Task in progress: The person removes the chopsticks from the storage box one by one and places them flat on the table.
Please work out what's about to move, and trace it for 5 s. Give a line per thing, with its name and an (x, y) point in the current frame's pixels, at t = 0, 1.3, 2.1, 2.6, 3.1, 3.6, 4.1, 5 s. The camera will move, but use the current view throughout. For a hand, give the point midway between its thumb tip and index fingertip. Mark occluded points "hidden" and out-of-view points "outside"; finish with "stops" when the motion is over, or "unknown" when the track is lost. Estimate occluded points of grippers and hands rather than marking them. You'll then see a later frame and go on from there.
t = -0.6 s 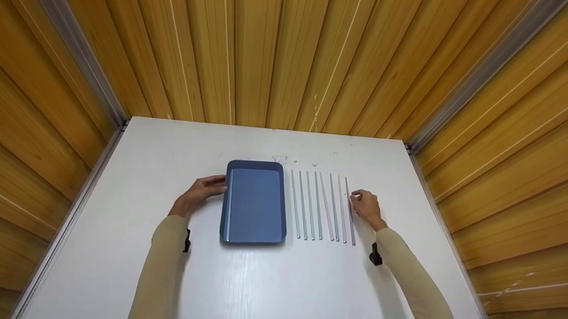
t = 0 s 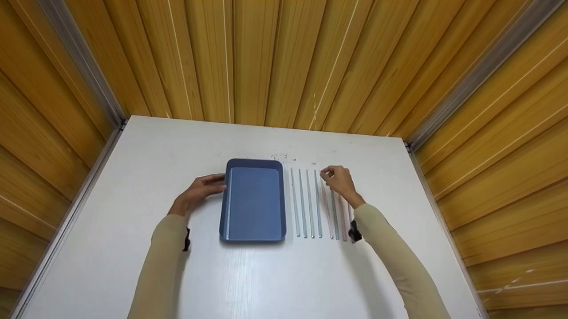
light blue chopstick: (229, 203) (229, 203) (246, 204) (254, 203) (256, 199) (265, 193) (277, 192) (308, 187)
right hand: (326, 176) (237, 194) (247, 199) (254, 198) (257, 195) (262, 190) (274, 189) (306, 182)

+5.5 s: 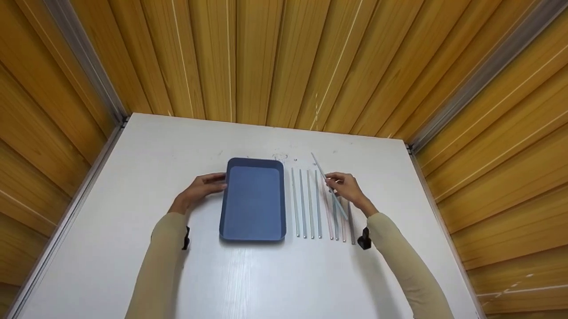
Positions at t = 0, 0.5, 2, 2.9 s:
light blue chopstick: (329, 186) (348, 193) (359, 205) (359, 208)
right hand: (331, 182) (350, 187) (363, 199) (363, 201)

